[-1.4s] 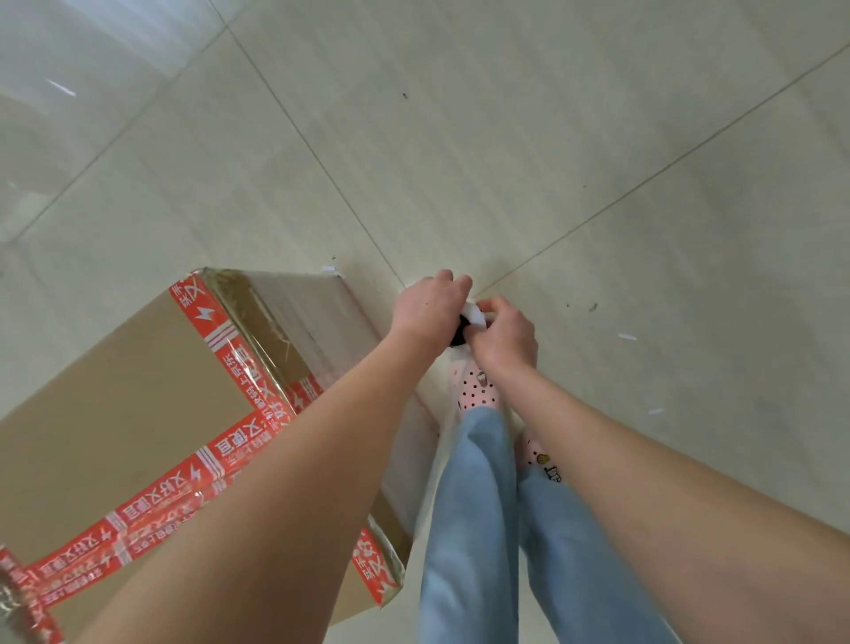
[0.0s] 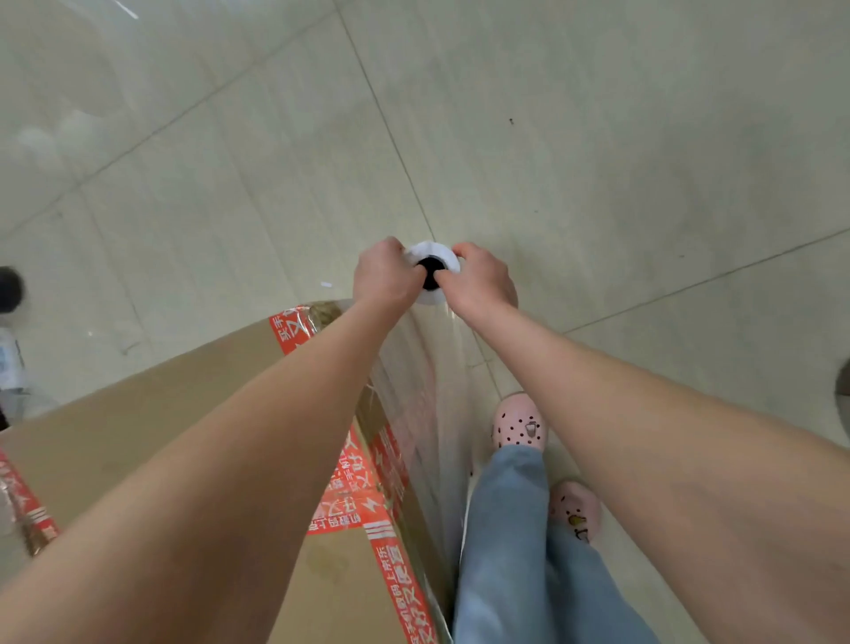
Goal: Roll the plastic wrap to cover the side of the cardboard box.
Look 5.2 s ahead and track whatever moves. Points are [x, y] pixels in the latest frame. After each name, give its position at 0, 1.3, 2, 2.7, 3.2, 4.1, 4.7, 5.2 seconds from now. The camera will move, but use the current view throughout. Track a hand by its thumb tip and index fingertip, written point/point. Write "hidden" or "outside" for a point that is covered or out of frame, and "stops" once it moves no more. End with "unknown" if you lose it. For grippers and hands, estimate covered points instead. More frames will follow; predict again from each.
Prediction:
roll of clear plastic wrap: [430, 274] [341, 236] [321, 221] [280, 202] [248, 200] [213, 193] [150, 218] [149, 228]
left hand: [415, 268]/[407, 268] [322, 242]/[320, 240] [302, 219]/[294, 219] [261, 200]/[257, 198] [237, 203]/[228, 192] [195, 194]/[193, 181] [151, 227]/[143, 233] [136, 240]/[148, 235]
right hand: [442, 270]/[444, 258] [344, 219]/[349, 206] [321, 202]/[335, 179] [275, 185]/[285, 174] [249, 183]/[252, 176] [201, 183]/[211, 168] [138, 198]/[143, 196] [135, 211]/[138, 208]

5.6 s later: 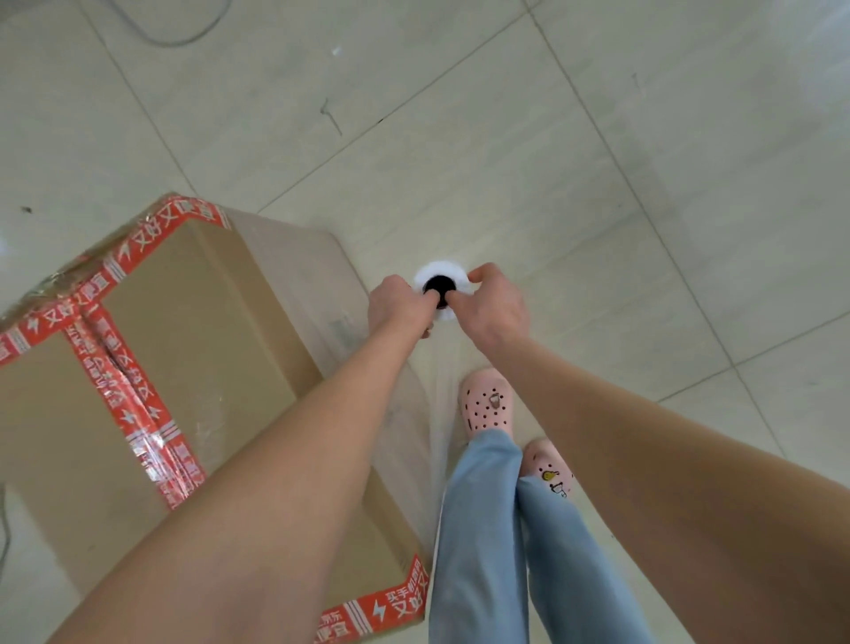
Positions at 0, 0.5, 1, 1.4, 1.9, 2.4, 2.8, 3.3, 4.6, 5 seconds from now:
roll of clear plastic wrap: [440, 291] [433, 282] [403, 224] [401, 210] [335, 170] [333, 156] [258, 125] [239, 120] [129, 112] [133, 108]
left hand: [429, 294]/[420, 302] [419, 261]/[419, 250] [396, 226]/[382, 235] [381, 191]/[382, 190] [334, 168]/[319, 189] [308, 147]/[319, 147] [248, 130]/[253, 156] [220, 112]/[218, 110] [123, 128]/[132, 143] [110, 108]/[113, 99]
right hand: [454, 289]/[470, 275] [445, 277]/[453, 265] [409, 212]/[424, 199] [406, 198]/[406, 188] [346, 156]/[347, 142] [335, 144]/[333, 133] [257, 119]/[273, 107] [241, 105]/[237, 99] [119, 87]/[125, 84] [123, 94]/[132, 93]

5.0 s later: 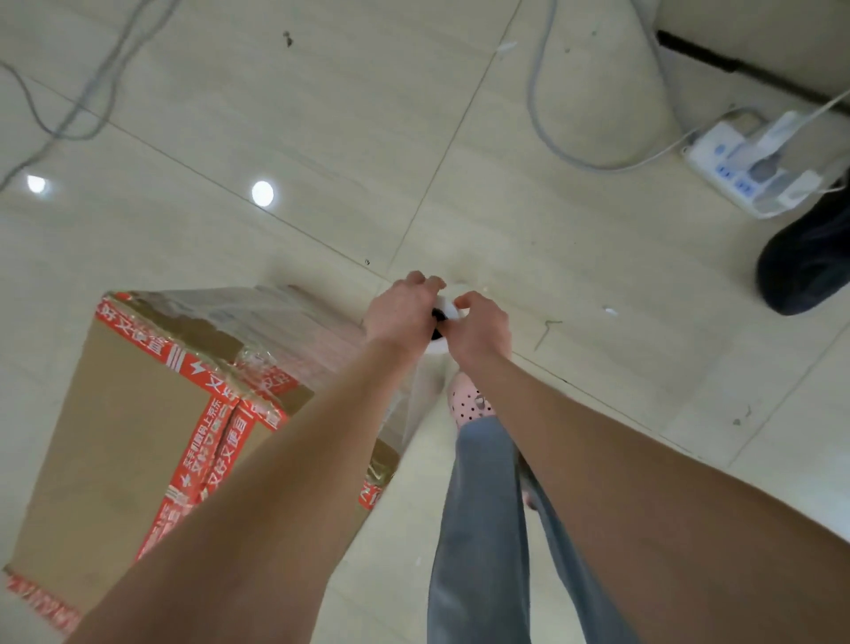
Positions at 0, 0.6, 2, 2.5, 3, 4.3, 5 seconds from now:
roll of clear plastic wrap: [438, 323] [392, 264] [323, 229] [274, 205] [251, 191] [177, 210] [163, 229]
left hand: [425, 308]/[436, 279] [378, 263]/[365, 272] [312, 217]/[311, 201] [275, 209]/[260, 221] [235, 189]/[232, 186] [161, 210]/[164, 205] [152, 229]/[146, 227]
right hand: [445, 315]/[452, 302] [391, 262]/[417, 241] [326, 216]/[326, 206] [274, 192]/[279, 178] [245, 173]/[251, 162] [169, 197]/[178, 191] [149, 212]/[158, 202]

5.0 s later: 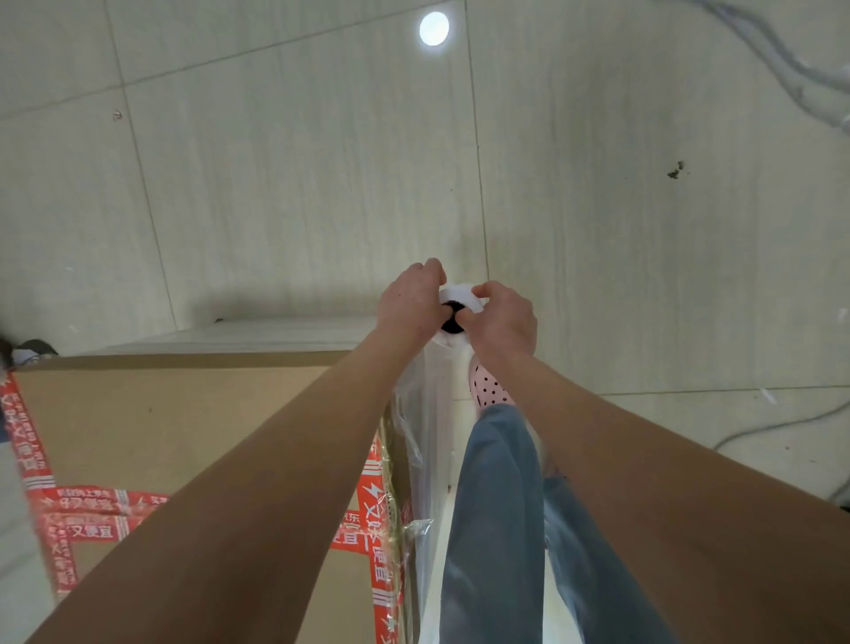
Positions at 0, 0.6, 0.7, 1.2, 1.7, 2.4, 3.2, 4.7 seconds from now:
roll of clear plastic wrap: [453, 316] [456, 312] [450, 302] [451, 272] [404, 254] [349, 220] [276, 204] [172, 214]
left hand: [444, 301]/[436, 278] [446, 287]/[454, 280] [434, 284]/[438, 278] [446, 261]/[448, 242] [402, 259]/[389, 265] [338, 218]/[329, 222] [269, 207]/[265, 213] [172, 220]/[167, 236]
right hand: [465, 307]/[474, 288] [464, 301]/[470, 287] [463, 292]/[470, 274] [455, 262]/[451, 245] [412, 235]/[421, 220] [347, 214]/[373, 191] [276, 188]/[280, 189] [169, 195]/[166, 193]

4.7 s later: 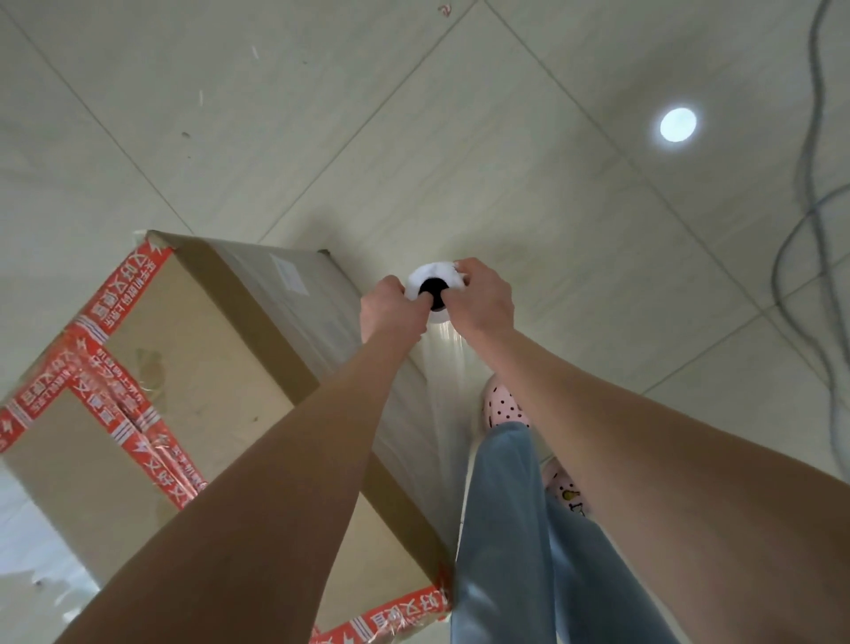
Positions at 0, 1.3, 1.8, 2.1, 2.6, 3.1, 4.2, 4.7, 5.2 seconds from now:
roll of clear plastic wrap: [434, 292] [375, 230] [326, 209] [332, 198] [264, 162] [247, 167] [193, 173] [164, 160] [141, 166]
left hand: [427, 291]/[410, 300] [354, 217]/[358, 214] [315, 211]/[305, 204] [317, 195]/[317, 179] [255, 171]/[241, 176] [229, 167]/[245, 162] [172, 167]/[175, 156] [165, 165]/[153, 179] [129, 175]/[131, 175]
right hand: [452, 289]/[448, 268] [380, 213]/[374, 201] [336, 188]/[331, 183] [335, 181]/[325, 190] [259, 150]/[288, 142] [246, 153]/[260, 140] [190, 166]/[196, 163] [161, 144]/[171, 142] [124, 145]/[140, 138]

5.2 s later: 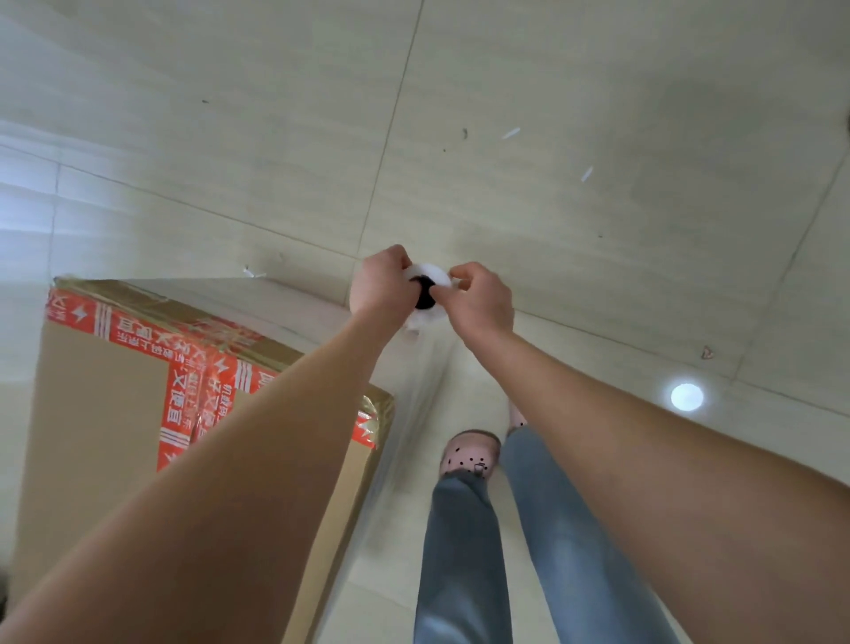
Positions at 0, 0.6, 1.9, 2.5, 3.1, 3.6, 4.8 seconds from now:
roll of clear plastic wrap: [424, 292] [394, 265] [309, 198] [269, 188] [195, 192] [195, 188] [80, 217]
left hand: [406, 280]/[406, 273] [384, 257]/[383, 222] [290, 192]/[300, 188] [247, 181]/[253, 166] [199, 199]/[193, 215] [174, 188]/[179, 177] [76, 230]/[69, 233]
right hand: [435, 284]/[449, 268] [405, 265]/[399, 259] [307, 186]/[314, 181] [268, 179]/[270, 171] [192, 173]/[199, 170] [186, 179]/[185, 177] [61, 200]/[94, 181]

